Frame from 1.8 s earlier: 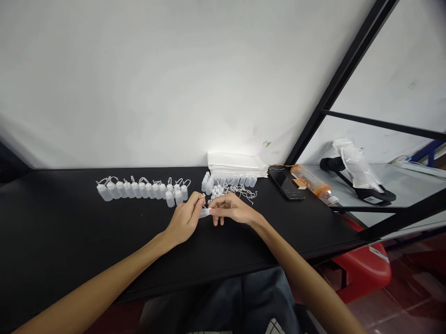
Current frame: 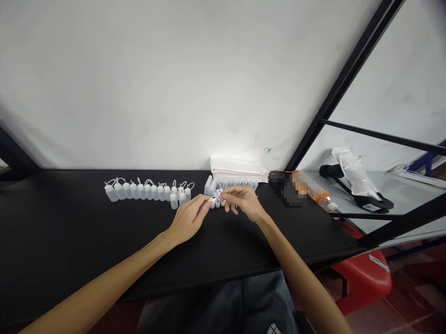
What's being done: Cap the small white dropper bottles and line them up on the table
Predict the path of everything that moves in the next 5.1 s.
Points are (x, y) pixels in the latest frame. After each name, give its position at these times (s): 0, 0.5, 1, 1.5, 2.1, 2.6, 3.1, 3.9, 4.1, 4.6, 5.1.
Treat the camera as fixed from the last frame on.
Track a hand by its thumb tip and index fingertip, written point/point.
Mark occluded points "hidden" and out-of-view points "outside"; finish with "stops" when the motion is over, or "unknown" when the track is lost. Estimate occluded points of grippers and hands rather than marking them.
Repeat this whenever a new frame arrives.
right hand: (223, 195)/(221, 196) (220, 200)/(220, 203) (221, 199)/(216, 193) (223, 196)/(218, 197) (221, 203)/(218, 203) (221, 200)/(218, 200) (220, 202)/(217, 201) stops

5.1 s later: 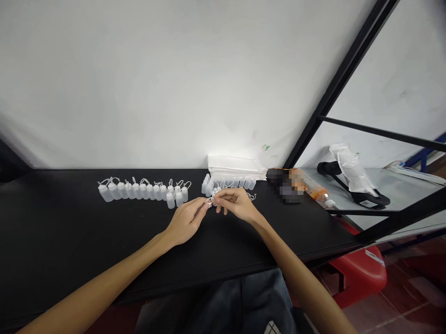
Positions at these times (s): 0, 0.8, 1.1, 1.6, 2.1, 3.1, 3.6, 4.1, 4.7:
left hand: (208, 204)/(211, 211) (209, 205)/(208, 215) (210, 205)/(207, 218) (211, 202)/(210, 214) (211, 203)/(206, 218) (209, 203)/(213, 205) (210, 205)/(215, 200) (214, 207)/(215, 203) (211, 208)/(210, 206)
right hand: (215, 201)/(213, 203) (212, 203)/(212, 205) (212, 203)/(211, 206) (216, 198)/(214, 204) (214, 201)/(214, 202) (213, 198)/(212, 199) (214, 197)/(213, 200) (218, 195)/(218, 199) (222, 188)/(222, 194)

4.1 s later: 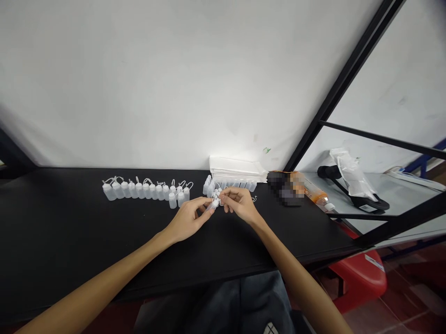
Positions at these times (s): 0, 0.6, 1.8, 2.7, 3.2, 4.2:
small white dropper bottle: (213, 205) (209, 207) (163, 201) stops
left hand: (215, 208)/(217, 204) (213, 209)/(212, 207) (167, 206)/(161, 201) (168, 207)/(158, 208) (167, 204)/(156, 205) (171, 209)/(148, 216)
right hand: (219, 196)/(219, 200) (224, 189)/(223, 195) (229, 189)/(231, 199) (228, 191)/(234, 202) (228, 192)/(235, 203) (234, 187)/(237, 197)

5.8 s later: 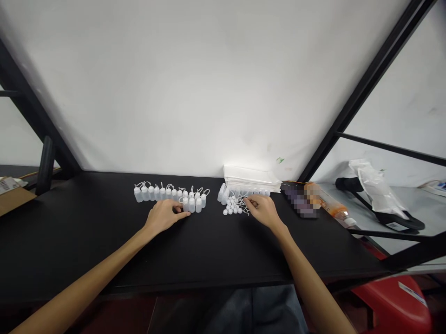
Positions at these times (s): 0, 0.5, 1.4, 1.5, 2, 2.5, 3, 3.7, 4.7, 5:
small white dropper bottle: hidden (230, 194) (218, 214) (214, 213) (215, 213) (215, 216) (216, 216) (220, 220) stops
thin white cap tether: hidden hidden hidden hidden hidden hidden (249, 200) (235, 222) (230, 219) (229, 221)
left hand: (189, 211)/(181, 214) (217, 223)/(199, 234) (221, 216)/(222, 212) (219, 215)/(221, 209) (216, 215)/(216, 219) (218, 218)/(219, 220) (218, 218)/(221, 219) (225, 222)/(230, 220) (225, 225)/(227, 214) (224, 226)/(226, 215)
right hand: (246, 199)/(250, 209) (230, 193)/(228, 190) (227, 207)/(225, 207) (237, 197)/(234, 199) (252, 201)/(250, 202) (245, 203)/(243, 205) (251, 199)/(248, 202) (229, 215)/(230, 220) (230, 220)/(227, 217) (228, 221)/(224, 220)

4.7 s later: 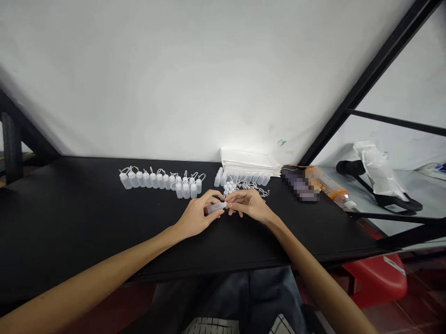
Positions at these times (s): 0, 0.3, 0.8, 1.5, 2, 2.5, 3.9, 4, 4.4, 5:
thin white cap tether: (227, 205) (227, 207) (227, 204) (226, 206) (226, 202) (227, 203) (226, 208) (226, 209) (225, 217) (233, 218)

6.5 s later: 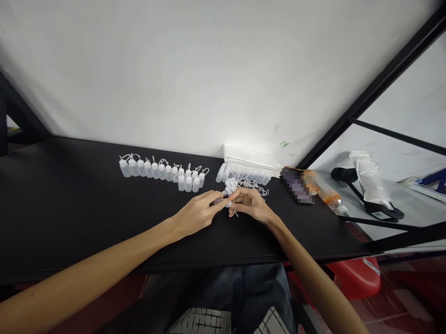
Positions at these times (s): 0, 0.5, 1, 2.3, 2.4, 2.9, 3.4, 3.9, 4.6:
small white dropper bottle: (224, 203) (227, 201) (222, 195) (215, 206) (217, 205) (221, 202) (221, 197) stops
thin white cap tether: (235, 212) (238, 210) hidden hidden hidden hidden hidden hidden (216, 189)
white dropper cap: hidden hidden (235, 189) (226, 204) (226, 202) (227, 200) (229, 193) stops
left hand: (218, 203)/(232, 202) (224, 205)/(233, 195) (223, 198)/(227, 193) (218, 206)/(216, 209) (224, 204)/(211, 213) (221, 204)/(219, 209) (226, 199)/(226, 201) stops
right hand: (232, 206)/(231, 203) (234, 197)/(230, 199) (237, 189)/(235, 188) (231, 200)/(231, 202) (231, 199)/(230, 202) (232, 197)/(231, 200) (230, 195)/(227, 194) (226, 190)/(235, 206) (224, 199)/(224, 196)

